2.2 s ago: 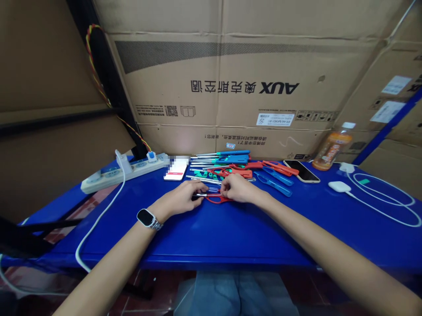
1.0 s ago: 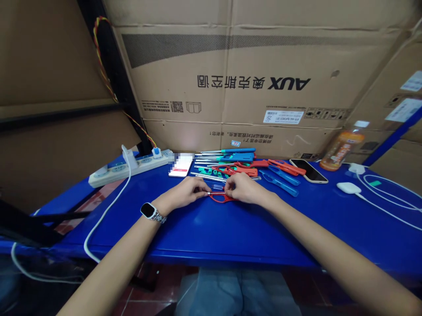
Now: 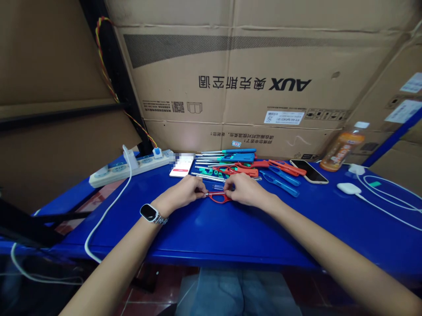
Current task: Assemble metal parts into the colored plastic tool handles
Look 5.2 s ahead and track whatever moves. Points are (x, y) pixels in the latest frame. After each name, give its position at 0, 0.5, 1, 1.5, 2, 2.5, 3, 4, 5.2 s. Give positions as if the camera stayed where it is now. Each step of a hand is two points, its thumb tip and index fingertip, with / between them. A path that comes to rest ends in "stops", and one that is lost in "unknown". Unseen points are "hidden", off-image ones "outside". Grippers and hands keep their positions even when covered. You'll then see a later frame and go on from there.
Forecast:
red handle shell with metal tube and inner parts: (224, 197) (223, 197) (218, 195) (218, 194) (219, 195) (227, 197) (231, 198) (232, 198) (237, 198)
left hand: (205, 195)/(206, 197) (207, 193)/(207, 197) (205, 195)/(206, 197) (204, 194)/(205, 195) (206, 195)/(206, 197) (211, 194)/(208, 197) (223, 193)/(226, 192) (228, 196)/(233, 198) (233, 185)/(233, 187)
right hand: (229, 193)/(225, 194) (227, 193)/(223, 195) (212, 197)/(212, 194) (214, 199)/(215, 196) (214, 199)/(214, 195) (227, 184)/(222, 183) (238, 194)/(236, 194) (238, 195)/(236, 196) (247, 187)/(245, 185)

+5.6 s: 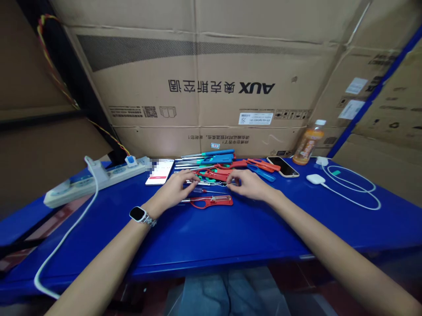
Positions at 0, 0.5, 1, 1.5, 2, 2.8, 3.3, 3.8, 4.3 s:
red handle shell with metal tube and inner parts: (214, 201) (211, 203) (210, 202) (210, 202) (208, 203) (209, 204) (209, 206) stops
left hand: (199, 182)/(200, 185) (188, 188)/(189, 191) (190, 204)/(192, 198) (188, 204)/(193, 200) (190, 204)/(194, 201) (207, 206)/(205, 200) (204, 202)/(206, 204) stops
right hand: (229, 187)/(228, 187) (226, 196)/(223, 196) (221, 196)/(218, 196) (221, 195)/(218, 196) (217, 197)/(214, 198) (213, 199)/(211, 199) (217, 204)/(214, 205) (220, 206)/(216, 208) (215, 206)/(217, 207)

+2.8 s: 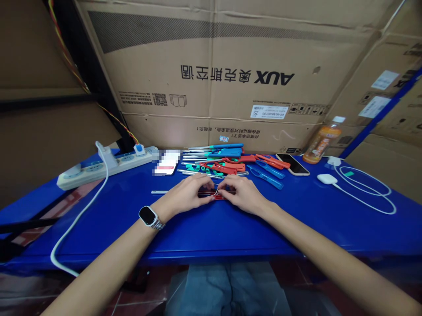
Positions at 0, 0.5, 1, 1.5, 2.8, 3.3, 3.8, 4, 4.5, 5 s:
right hand: (221, 192)/(218, 192) (225, 197)/(222, 197) (228, 198)/(223, 200) (223, 198)/(224, 200) (225, 199)/(227, 201) (224, 201)/(224, 201) (230, 199)/(226, 198) (229, 190)/(226, 190) (222, 191)/(217, 189) (228, 190)/(227, 189)

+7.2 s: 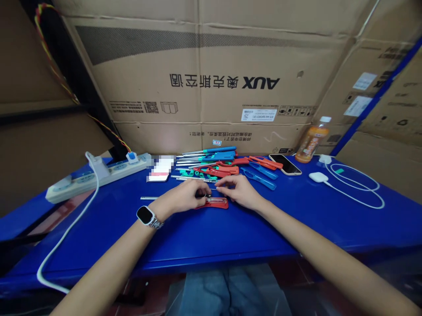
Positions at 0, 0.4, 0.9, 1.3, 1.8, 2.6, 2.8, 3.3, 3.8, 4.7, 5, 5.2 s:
red handle shell with metal tube and inner parts: (214, 203) (213, 203) (212, 204) (212, 204) (208, 204) (205, 202) (205, 202) (206, 200) (208, 200) (204, 200) (199, 201) (199, 202)
left hand: (206, 200)/(211, 197) (210, 195)/(212, 191) (210, 195)/(212, 192) (210, 199)/(212, 194) (204, 198)/(207, 193) (200, 212)/(200, 200) (200, 211)/(201, 200) (203, 199)/(208, 200) (200, 200)/(204, 206) (185, 204)/(195, 194) (185, 199)/(191, 199) (188, 199)/(192, 201)
right hand: (218, 189)/(215, 187) (213, 191)/(214, 191) (213, 194)/(213, 194) (213, 196)/(212, 197) (211, 199)/(210, 198) (210, 203)/(209, 203) (210, 202)/(208, 202) (210, 200)/(209, 201) (216, 204)/(209, 206) (211, 197)/(206, 198) (197, 194)/(196, 195) (199, 196)/(197, 198)

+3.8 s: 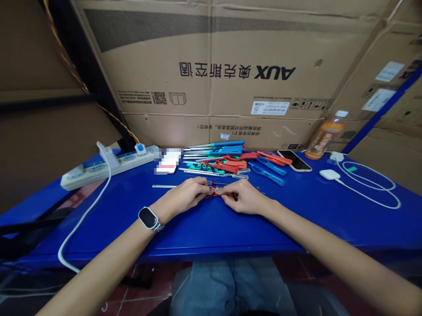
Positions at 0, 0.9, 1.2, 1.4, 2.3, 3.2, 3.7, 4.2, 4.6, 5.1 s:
red handle shell with metal tube and inner parts: (215, 193) (211, 192) (207, 193) (206, 194) (209, 195) (226, 195) stops
red handle cover half: hidden hidden hidden hidden hidden (234, 167) (234, 167) (227, 161) (235, 166) (236, 180)
left hand: (207, 192)/(212, 198) (193, 196)/(202, 186) (193, 191)/(198, 191) (196, 192)/(199, 193) (199, 194)/(204, 192) (220, 202)/(222, 192) (220, 201)/(221, 191) (208, 181)/(208, 175) (214, 167)/(219, 162) (208, 169)/(207, 173)
right hand: (224, 197)/(216, 199) (219, 190)/(214, 191) (204, 187)/(203, 188) (206, 188)/(204, 191) (205, 200)/(205, 193) (231, 198)/(225, 190) (231, 174)/(225, 172) (219, 165)/(218, 160) (229, 169)/(222, 171) (228, 180)/(226, 180)

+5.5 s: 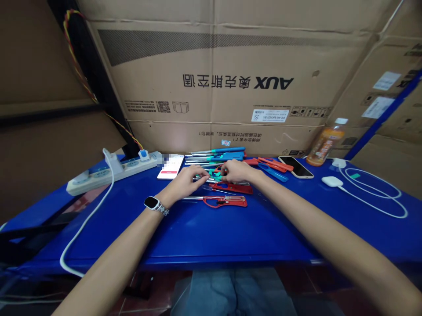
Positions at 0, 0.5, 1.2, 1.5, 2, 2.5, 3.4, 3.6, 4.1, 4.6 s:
red handle shell with metal tube and inner parts: (226, 201) (226, 201) (221, 201) (223, 202) (224, 202) (225, 202) (215, 202) stops
small green plastic trigger: (220, 174) (224, 172) (211, 196) (213, 200) (213, 201) (216, 201) (220, 199) stops
left hand: (210, 177)/(209, 181) (216, 182)/(223, 178) (209, 194)/(210, 197) (209, 197)/(211, 200) (208, 197)/(210, 200) (211, 198)/(213, 201) stops
right hand: (223, 179)/(222, 178) (222, 181)/(222, 183) (227, 206)/(224, 207) (227, 206)/(226, 210) (228, 206)/(225, 210) (228, 205)/(227, 211) (221, 200)/(220, 202) (222, 200)/(221, 202) stops

